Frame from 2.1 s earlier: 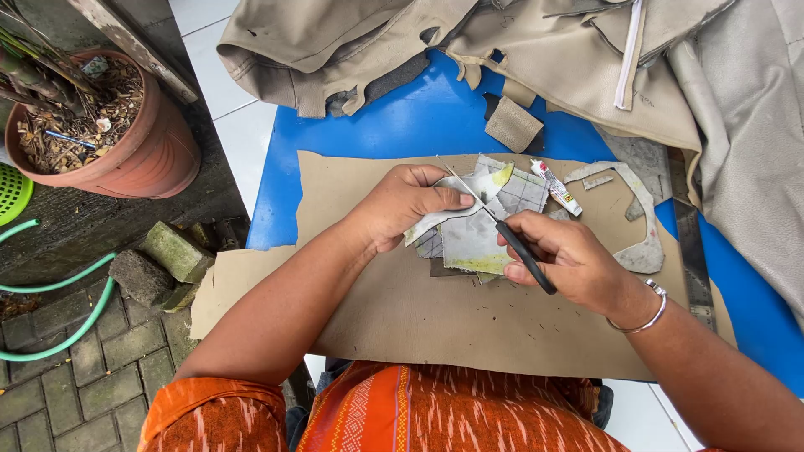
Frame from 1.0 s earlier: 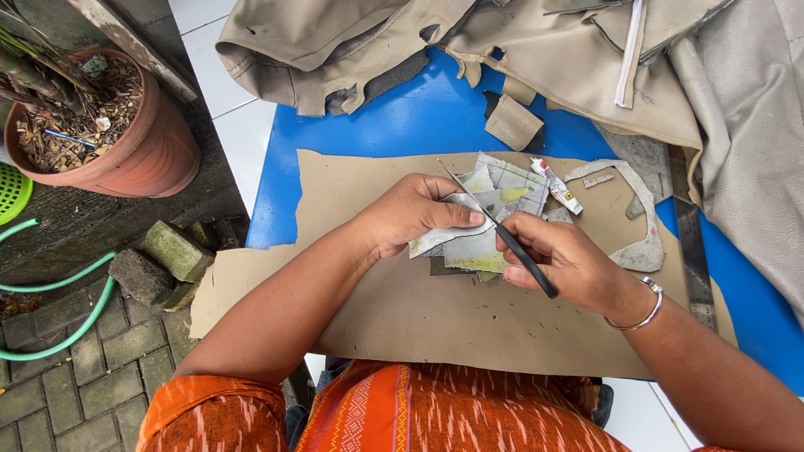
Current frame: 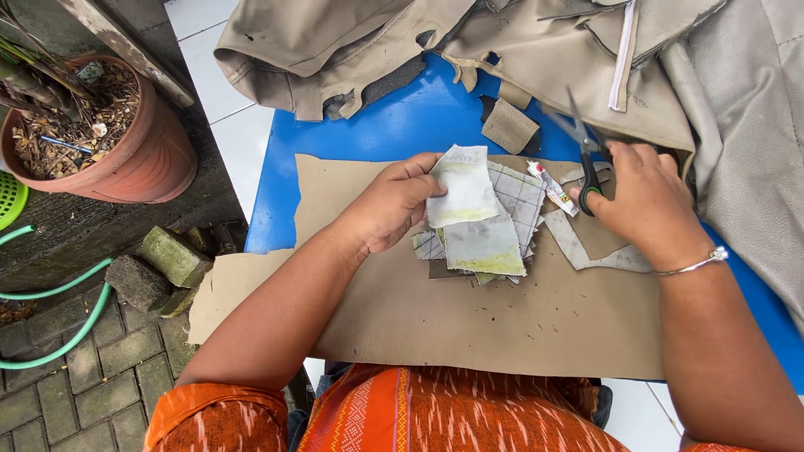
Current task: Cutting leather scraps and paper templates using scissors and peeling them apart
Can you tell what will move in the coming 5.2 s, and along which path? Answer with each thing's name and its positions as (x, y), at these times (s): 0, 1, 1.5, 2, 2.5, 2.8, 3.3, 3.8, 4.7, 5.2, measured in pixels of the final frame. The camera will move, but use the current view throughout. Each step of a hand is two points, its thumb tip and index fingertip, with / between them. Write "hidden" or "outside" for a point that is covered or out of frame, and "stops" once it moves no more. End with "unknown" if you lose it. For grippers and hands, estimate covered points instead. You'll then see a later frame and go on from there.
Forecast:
black and green scissors: (587, 156) (622, 167) stops
black leather piece with white backing: (461, 186) (425, 139) (453, 163) (482, 194) (478, 197) (477, 194) (478, 197) (479, 201) (477, 213) (486, 202)
left hand: (443, 188)/(461, 159) (419, 146)/(417, 119) (451, 177)/(449, 135) (471, 185)/(486, 174) (483, 211)/(487, 178) (477, 197)/(481, 181) (480, 199)/(483, 189) (484, 199)/(484, 198) (490, 207)/(491, 196) (485, 210)/(489, 162)
right hand: (578, 193)/(610, 150) (628, 214)/(640, 200) (484, 205)/(480, 157) (497, 191)/(518, 190) (498, 197)/(513, 162) (498, 197)/(509, 169) (504, 189)/(520, 187) (509, 185)/(520, 179) (493, 205)/(496, 211) (507, 190)/(495, 190)

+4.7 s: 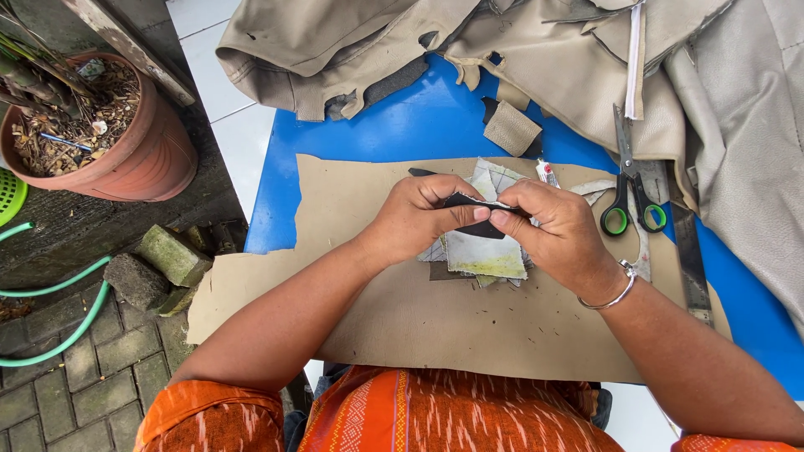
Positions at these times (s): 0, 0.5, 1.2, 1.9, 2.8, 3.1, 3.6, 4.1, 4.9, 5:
black leather piece with white backing: (477, 215) (487, 204) (483, 230) (517, 192) (514, 225) stops
small tan leather piece: (511, 129) (511, 129) (484, 139) (446, 169) (475, 207) (472, 207) (464, 199) (473, 218) (464, 221) (465, 219)
left hand: (490, 208)/(491, 198) (485, 212)/(489, 163) (463, 174)/(462, 141) (451, 172)/(440, 124) (465, 183)/(489, 187) (461, 183)/(488, 187) (444, 155)/(456, 157) (479, 208)/(475, 192) (467, 230)/(469, 219) (472, 230)/(471, 219)
right hand: (493, 207)/(497, 213) (507, 192)/(496, 192) (506, 193)/(501, 157) (526, 192)/(509, 170) (496, 198)/(512, 204) (494, 204)/(504, 210) (485, 227)/(482, 234) (501, 225)/(496, 225) (522, 169)/(525, 162) (525, 160)/(530, 146)

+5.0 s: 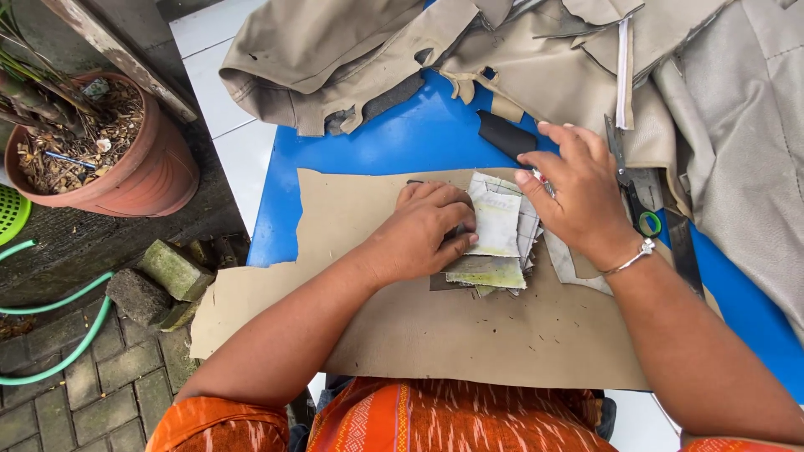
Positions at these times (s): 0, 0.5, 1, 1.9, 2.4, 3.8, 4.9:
black and green scissors: (623, 180) (623, 180) (623, 180) (623, 180) (623, 180) (623, 180) (646, 184)
small tan leather piece: (460, 231) (472, 259) stops
black leather piece with white backing: (506, 136) (503, 153) (523, 216) (510, 213) (478, 190) (497, 195) (470, 202)
left hand: (470, 240)/(468, 229) (469, 224)/(470, 213) (508, 228)/(500, 187) (468, 212)/(483, 201) (449, 198)/(450, 178) (475, 220)/(470, 186) (450, 219)/(470, 197)
right hand: (519, 171)/(524, 158) (531, 175)/(532, 155) (521, 211)/(523, 164) (531, 225)/(505, 184) (544, 208)/(529, 174) (531, 203)/(510, 196) (649, 244)/(625, 204)

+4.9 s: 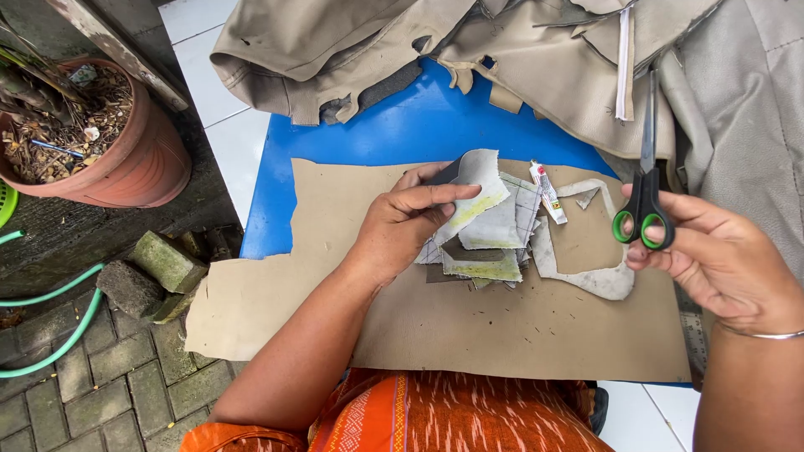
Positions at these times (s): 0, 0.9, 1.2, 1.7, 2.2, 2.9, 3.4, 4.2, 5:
black and green scissors: (647, 176) (540, 266) (524, 274) (502, 277) (511, 267) (514, 263) (510, 267) (511, 267) (518, 264)
black leather piece with white backing: (492, 227) (493, 228) (489, 235) (478, 239) hidden hidden hidden hidden hidden
black leather piece with white backing: (472, 191) (467, 188) (453, 177) (455, 178) (470, 186) (475, 197) (472, 211) (475, 222) (481, 231)
left hand: (449, 210)/(470, 187) (456, 214)/(464, 173) (459, 208)/(453, 160) (463, 209)/(457, 159) (482, 224)/(478, 162) (488, 236)/(486, 178) (483, 225)/(486, 201) (488, 240)/(490, 209) (495, 249)/(498, 218)
right hand: (648, 236)/(625, 196) (543, 319)/(523, 288) (531, 331)/(507, 302) (506, 331)/(485, 305) (508, 321)/(491, 302) (508, 312)/(495, 297) (503, 320)/(488, 299) (504, 320)/(487, 296) (511, 311)/(495, 301)

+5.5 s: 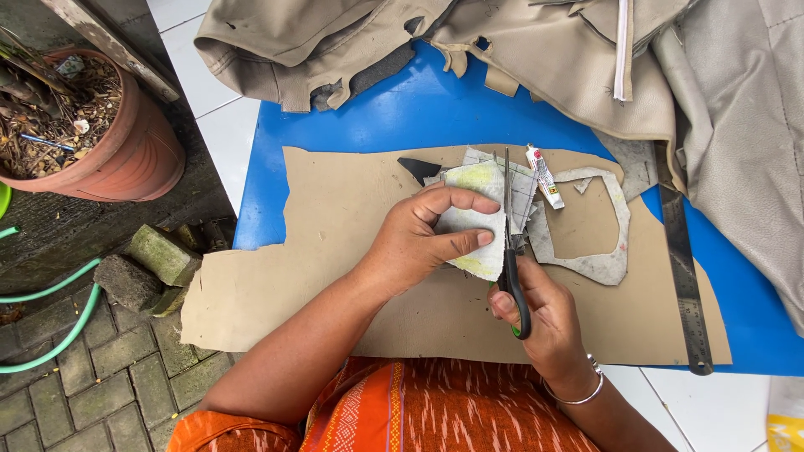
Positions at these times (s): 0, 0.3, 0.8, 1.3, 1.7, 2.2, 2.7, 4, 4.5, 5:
black and green scissors: (510, 246) (513, 245) (520, 245) (517, 242) (523, 237) (571, 235) (497, 237) (505, 248) (495, 250) (503, 250)
black leather piece with white backing: (474, 221) (474, 224) (481, 234) (479, 235) (481, 235) (497, 213) (479, 283) (467, 218) (455, 221) (463, 226)
left hand: (489, 237)/(493, 208) (489, 242)/(494, 212) (493, 251)/(500, 222) (491, 252)/(497, 222) (491, 255)/(499, 224) (471, 225)/(491, 183) (481, 261)/(490, 220) (469, 224)/(477, 183) (473, 220)/(472, 193) (480, 228)/(481, 200)
right hand: (496, 293)/(489, 284) (503, 295)/(497, 293) (511, 295)/(493, 275) (508, 293)/(500, 284) (518, 286)/(503, 274) (507, 275)/(528, 228) (513, 278)/(523, 215) (497, 297)/(487, 286) (494, 299)/(482, 288) (497, 301)/(480, 283)

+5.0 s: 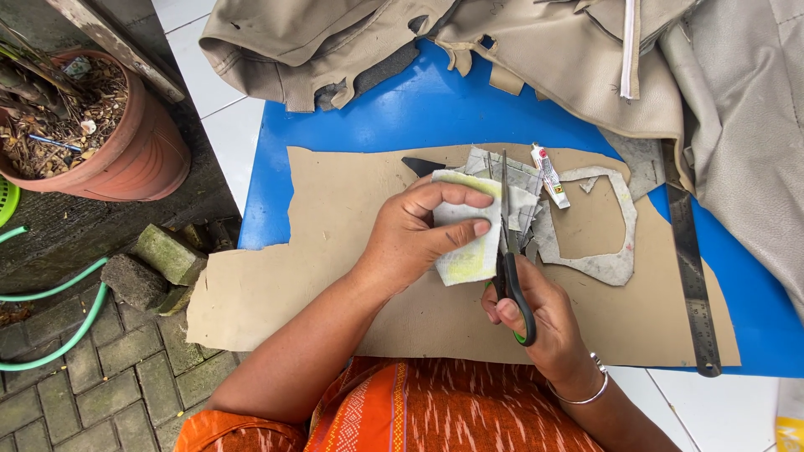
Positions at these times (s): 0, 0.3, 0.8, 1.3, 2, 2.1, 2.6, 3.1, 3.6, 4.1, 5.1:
black and green scissors: (507, 250) (509, 247) (517, 248) (512, 241) (574, 206) (581, 202) (590, 191) (570, 186) (582, 170) (595, 170) (595, 170)
black leather piece with white backing: (467, 226) (469, 227) (476, 237) (472, 235) (477, 250) (469, 230) (458, 187) (459, 181) (471, 171) (475, 162) (479, 173)
left hand: (484, 229)/(485, 200) (487, 230)/(487, 200) (491, 241)/(497, 212) (489, 240)/(494, 212) (498, 254)/(506, 226) (485, 232)/(490, 205) (469, 173)/(474, 159) (454, 175)/(475, 157) (474, 169)/(460, 112) (471, 164)/(476, 142) (475, 165)/(480, 153)
right hand: (501, 301)/(485, 283) (502, 299)/(491, 287) (512, 299)/(483, 262) (507, 290)/(492, 280) (558, 249)/(544, 235) (554, 245)/(549, 228) (569, 224)/(552, 217) (547, 238)/(564, 200) (590, 206)/(619, 202) (497, 183)/(494, 176) (499, 172)/(510, 173)

